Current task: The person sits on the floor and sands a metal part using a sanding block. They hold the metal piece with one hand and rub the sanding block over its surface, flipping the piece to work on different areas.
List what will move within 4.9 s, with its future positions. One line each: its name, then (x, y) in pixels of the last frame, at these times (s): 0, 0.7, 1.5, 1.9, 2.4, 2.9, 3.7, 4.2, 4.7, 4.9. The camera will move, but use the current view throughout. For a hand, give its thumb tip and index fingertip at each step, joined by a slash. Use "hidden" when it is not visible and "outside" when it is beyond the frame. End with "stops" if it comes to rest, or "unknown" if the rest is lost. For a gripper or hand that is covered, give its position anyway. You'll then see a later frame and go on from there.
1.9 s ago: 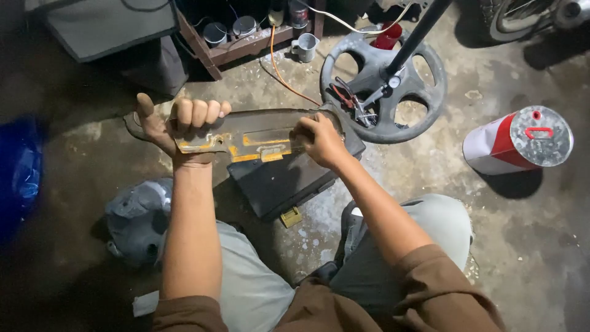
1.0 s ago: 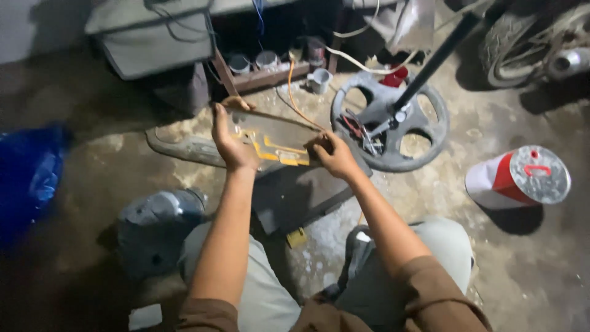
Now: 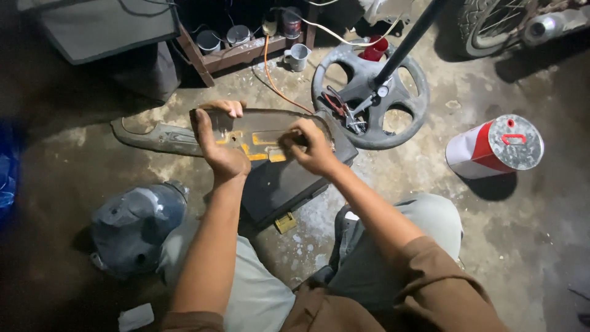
folded brown sandpaper: (289, 145) (284, 147) (286, 152) (286, 149) (281, 151) (275, 149) (304, 136) (284, 151) (289, 150) (282, 155)
right hand: (288, 143)/(289, 131) (283, 146)/(280, 138) (286, 150)/(282, 142) (287, 146)/(283, 141) (284, 149)/(275, 143) (271, 150)/(265, 144) (302, 147)/(304, 135) (286, 147)/(278, 142) (290, 148)/(287, 143) (287, 150)/(280, 149)

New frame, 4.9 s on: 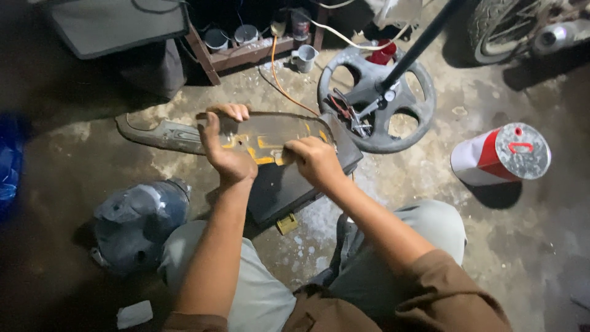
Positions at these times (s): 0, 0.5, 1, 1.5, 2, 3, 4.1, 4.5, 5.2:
metal chain guard with yellow paint patches: (265, 136) (267, 137) (267, 134) (269, 132) (269, 131) (267, 127) (269, 124) (266, 130) (276, 128)
folded brown sandpaper: (289, 155) (285, 156) (272, 155) (270, 153) (269, 151) (290, 135) (291, 135) (288, 139) (274, 149)
left hand: (209, 113)/(232, 119) (215, 115)/(240, 119) (216, 118)/(241, 126) (210, 112)/(232, 124) (206, 109)/(228, 122) (201, 105)/(229, 118) (204, 101)/(231, 116) (202, 105)/(227, 119) (209, 109)/(238, 122)
right hand: (294, 151)/(287, 149) (290, 152)/(279, 147) (274, 153)/(267, 143) (276, 155)/(259, 147) (278, 160)/(259, 141) (278, 157)/(260, 135) (281, 160)/(261, 136) (287, 159)/(272, 133) (283, 156)/(265, 135)

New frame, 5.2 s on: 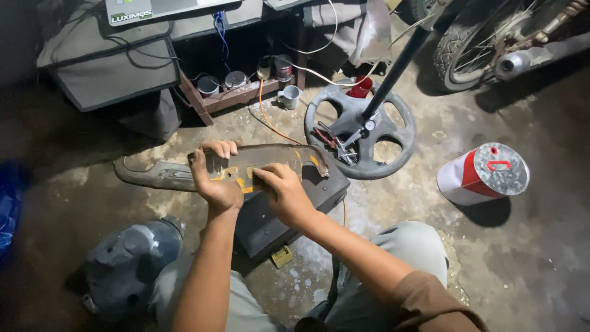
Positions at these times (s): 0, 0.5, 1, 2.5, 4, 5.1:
metal chain guard with yellow paint patches: (258, 161) (260, 161) (259, 165) (253, 171) (230, 172) (234, 170)
folded brown sandpaper: (260, 181) (260, 182) (267, 181) (276, 179) (277, 178) (268, 184)
left hand: (195, 149)/(222, 159) (194, 153)/(220, 162) (196, 156)/(224, 165) (188, 149)/(219, 160) (152, 144)/(187, 148) (159, 142)/(197, 147)
right hand: (270, 186)/(251, 168) (265, 181)/(254, 170) (269, 182)/(263, 166) (283, 188)/(276, 175) (281, 177)/(271, 175) (275, 193)/(257, 175)

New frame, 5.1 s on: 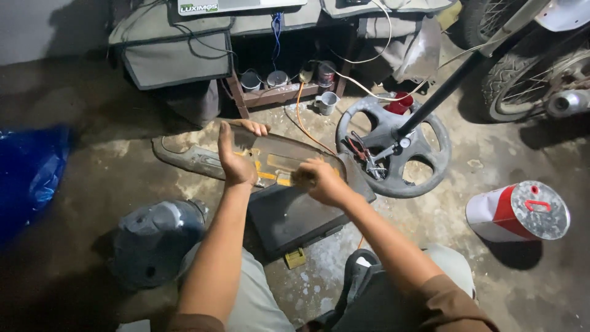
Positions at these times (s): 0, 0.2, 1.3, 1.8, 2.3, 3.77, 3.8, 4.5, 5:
folded brown sandpaper: (302, 180) (316, 173) (309, 176) (309, 176) (309, 176) (300, 177) (301, 176) (300, 171) (297, 166)
left hand: (218, 122)/(249, 133) (214, 121)/(247, 132) (214, 126)/(247, 137) (220, 125)/(252, 136) (227, 128)/(259, 139) (235, 131)/(266, 144) (235, 131)/(267, 144) (234, 135)/(269, 148) (238, 133)/(271, 146)
right hand: (308, 189)/(293, 170) (318, 177)/(311, 168) (310, 176)/(310, 172) (308, 177)/(306, 173) (305, 174)/(308, 171) (302, 176)/(299, 171) (300, 176)/(296, 170) (296, 172)/(296, 164) (290, 165)/(291, 159)

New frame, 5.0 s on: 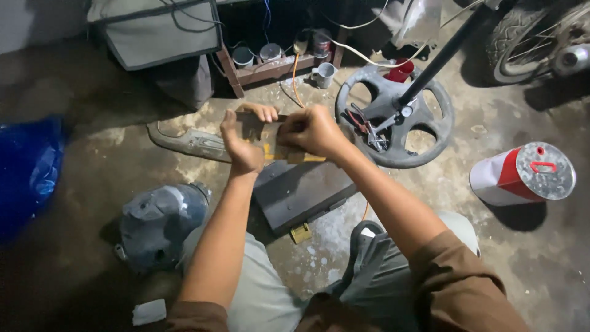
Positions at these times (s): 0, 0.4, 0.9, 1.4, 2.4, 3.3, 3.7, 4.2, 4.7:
metal chain guard with yellow paint patches: (275, 136) (274, 136) (275, 135) (272, 137) (278, 134) (284, 135) (283, 132) (288, 129) (291, 133)
folded brown sandpaper: (289, 142) (288, 139) (289, 140) (284, 138) (343, 138) (354, 122) (343, 145) (325, 152) (318, 156)
left hand: (224, 109)/(260, 121) (224, 109)/(258, 121) (224, 108)/(260, 121) (224, 110)/(260, 124) (207, 105)/(239, 116) (207, 103)/(241, 114) (210, 98)/(238, 110) (230, 101)/(247, 112) (239, 106)/(256, 117)
right hand: (282, 141)/(282, 135) (280, 142)/(282, 133) (282, 143)/(286, 134) (280, 143)/(281, 137) (343, 109)/(348, 105) (356, 100)/(353, 95) (328, 148)/(339, 132) (326, 156)/(318, 149) (321, 158)/(307, 153)

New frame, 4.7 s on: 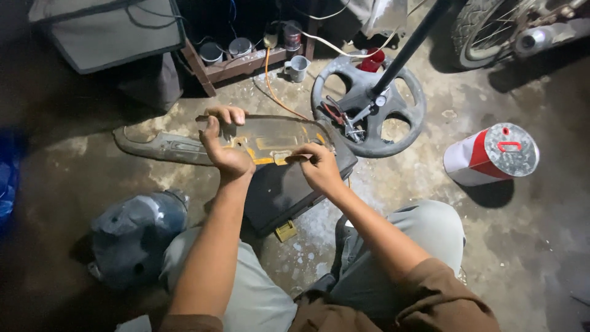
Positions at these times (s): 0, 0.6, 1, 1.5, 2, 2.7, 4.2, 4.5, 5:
folded brown sandpaper: (299, 159) (298, 166) (298, 162) (295, 166) (291, 166) (293, 163) (287, 174) stops
left hand: (211, 116)/(230, 126) (214, 120)/(224, 133) (221, 123)/(232, 134) (225, 129)/(238, 141) (225, 127)/(239, 138) (218, 127)/(233, 139) (215, 132)/(233, 142) stops
right hand: (301, 160)/(287, 157) (299, 170)/(288, 166) (299, 166)/(285, 162) (297, 168)/(286, 168) (291, 168)/(282, 169) (297, 167)/(287, 166) (288, 177)/(279, 177) stops

